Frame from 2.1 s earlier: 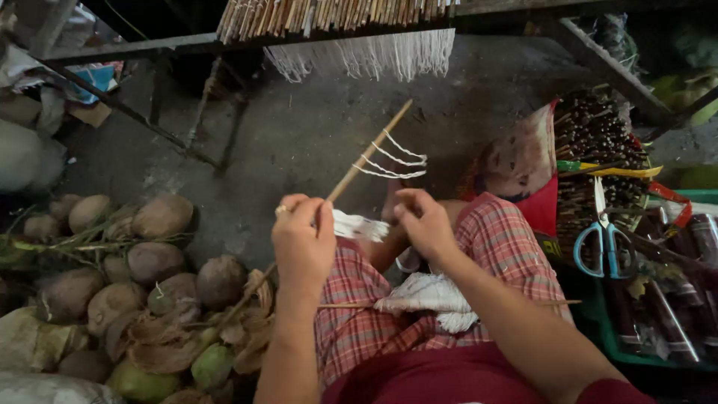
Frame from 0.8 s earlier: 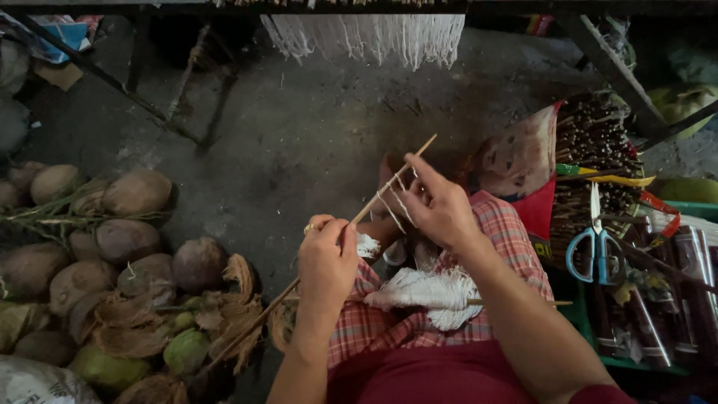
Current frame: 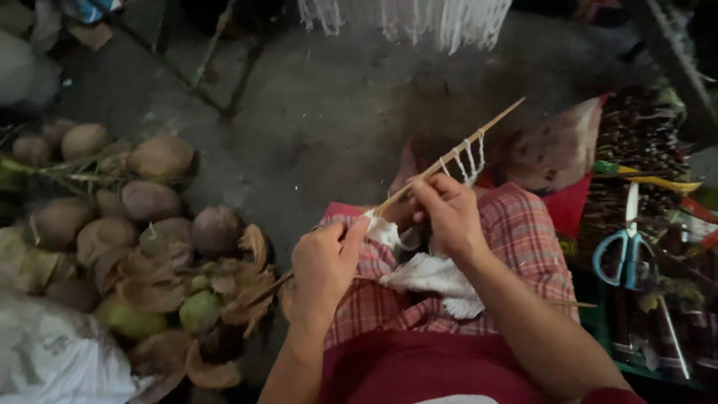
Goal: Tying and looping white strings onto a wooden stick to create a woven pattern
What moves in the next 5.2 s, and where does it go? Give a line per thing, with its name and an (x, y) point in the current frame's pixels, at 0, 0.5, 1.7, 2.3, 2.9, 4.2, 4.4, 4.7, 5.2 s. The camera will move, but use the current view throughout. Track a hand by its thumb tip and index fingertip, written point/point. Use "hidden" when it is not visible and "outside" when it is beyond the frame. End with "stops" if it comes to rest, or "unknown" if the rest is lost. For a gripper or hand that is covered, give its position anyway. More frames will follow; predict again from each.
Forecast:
right hand: (414, 183)/(415, 195) (391, 208)/(389, 211) (390, 220)/(392, 223) (409, 194)/(409, 200) (383, 227)/(388, 225) (398, 202)/(398, 208) (378, 220)/(389, 227) (377, 232)/(384, 235) (376, 229)/(379, 233)

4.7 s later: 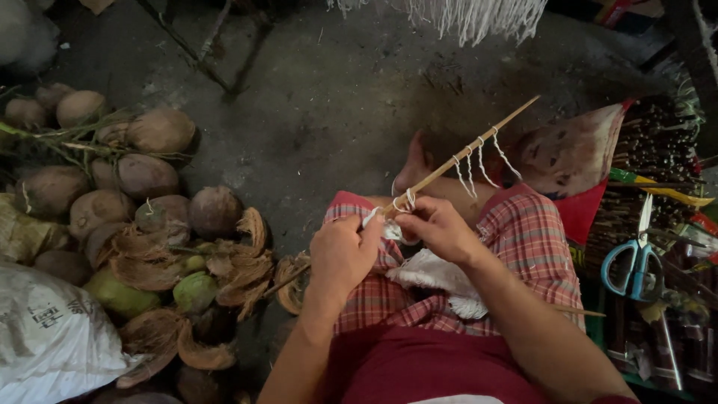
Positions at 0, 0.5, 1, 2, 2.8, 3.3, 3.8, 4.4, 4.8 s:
right hand: (391, 220)/(397, 223) (391, 217)/(393, 222) (390, 216)/(393, 224) (394, 209)/(394, 223) (395, 205)/(396, 220) (397, 210)/(400, 217) (411, 202)/(409, 207) (423, 188)/(422, 196) (427, 182)/(425, 196)

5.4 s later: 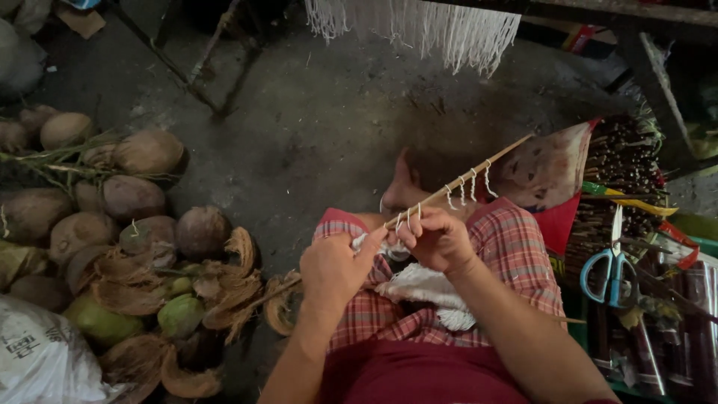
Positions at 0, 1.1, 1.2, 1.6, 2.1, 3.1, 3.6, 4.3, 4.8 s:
wooden stick with looped white strings: (392, 223) (350, 150) (348, 145) (376, 142) (388, 165) (420, 191) (416, 198) (408, 198) (419, 192)
left hand: (387, 236)/(353, 255) (340, 171)/(337, 168) (336, 165)/(332, 162) (360, 159)/(352, 164) (375, 184)/(365, 190) (387, 225)/(384, 223) unknown
right hand: (424, 220)/(419, 232) (435, 206)/(434, 213) (436, 204)/(436, 212) (430, 194)/(430, 193) (405, 245)/(401, 221) (401, 202)/(395, 215) (397, 201)/(397, 216) (396, 196)/(399, 213) (402, 197)/(403, 211)

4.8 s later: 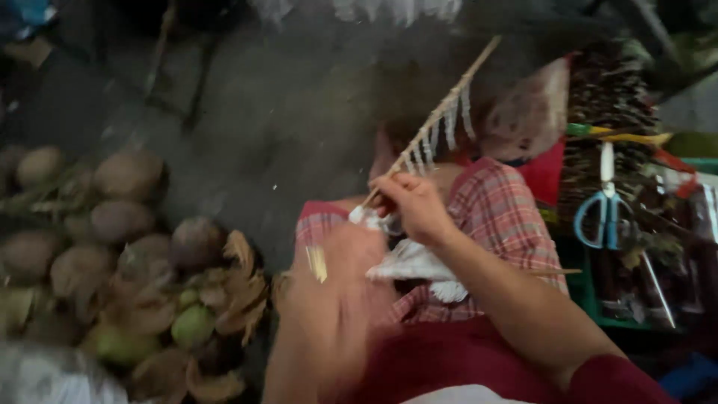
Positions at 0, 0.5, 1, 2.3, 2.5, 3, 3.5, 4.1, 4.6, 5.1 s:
wooden stick with looped white strings: (393, 171) (403, 167) (420, 150) (421, 151) (423, 153) (421, 146) (410, 152) stops
left hand: (363, 217)/(338, 201) (360, 215)/(337, 239) (330, 232)/(309, 271) (349, 225)/(318, 249) (353, 223)/(321, 246) (341, 225)/(327, 252) (331, 226)/(323, 257) (332, 226)/(322, 254) stops
right hand: (377, 179)/(380, 193) (380, 181)/(376, 184) (366, 209)/(365, 181) (359, 206)/(361, 219) (347, 220)/(347, 229) (341, 239)/(348, 236) (361, 207)/(368, 214) (361, 210)/(365, 216) (376, 198)/(376, 201) (378, 187)/(379, 198)

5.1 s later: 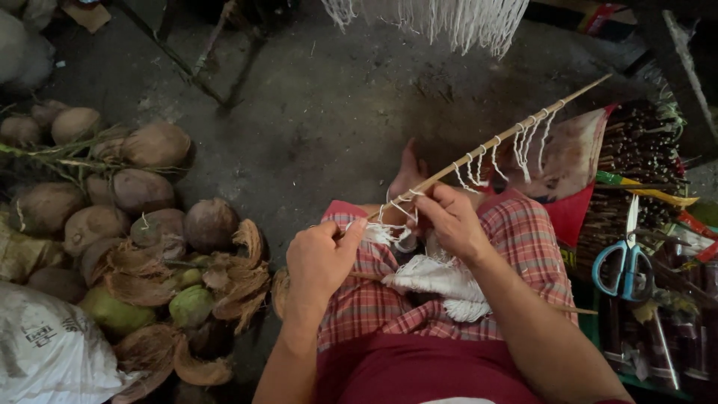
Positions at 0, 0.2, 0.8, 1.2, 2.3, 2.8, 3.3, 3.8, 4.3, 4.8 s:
wooden stick with looped white strings: (449, 169) (453, 167) (475, 174) (495, 171) (500, 83) (512, 142) (558, 182) (584, 182) (584, 203) (585, 207)
left hand: (364, 229)/(341, 253) (365, 229)/(345, 253) (376, 229)/(347, 255) (382, 232)/(344, 260) (365, 205)/(324, 230) (383, 214)/(348, 209) (401, 250)/(377, 235) (403, 267)/(385, 251) (398, 279)/(383, 268) (399, 279)/(387, 268)
right hand: (413, 197)/(412, 207) (421, 192)/(424, 209) (445, 199)/(440, 211) (473, 200)/(464, 209) (471, 220)/(472, 233) (421, 227)/(419, 194) (423, 306)/(410, 292) (448, 235)/(440, 239) (461, 249)/(449, 253) (436, 259)/(437, 254)

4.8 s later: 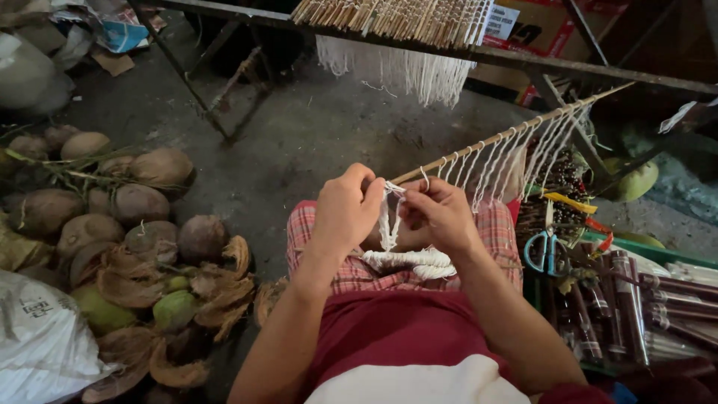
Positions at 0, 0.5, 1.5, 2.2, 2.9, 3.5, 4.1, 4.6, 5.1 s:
wooden stick with looped white strings: (485, 143) (482, 143) (488, 143) (485, 145) (478, 147) (479, 115) (481, 116) (480, 119) (510, 110)
left hand: (383, 184)/(375, 186) (388, 187)/(368, 183) (391, 188)/(369, 182) (386, 193)/(368, 185) (379, 194)/(364, 183) (369, 168)/(353, 159) (384, 166)/(358, 162) (381, 175)/(366, 143) (404, 195)/(411, 186)
right hand: (406, 193)/(406, 192) (415, 187)/(413, 189) (410, 195)/(411, 196) (407, 197)/(407, 193) (411, 192)/(402, 193) (396, 236)/(404, 238) (383, 212)/(393, 216) (396, 180)/(391, 197) (421, 170)/(421, 184)

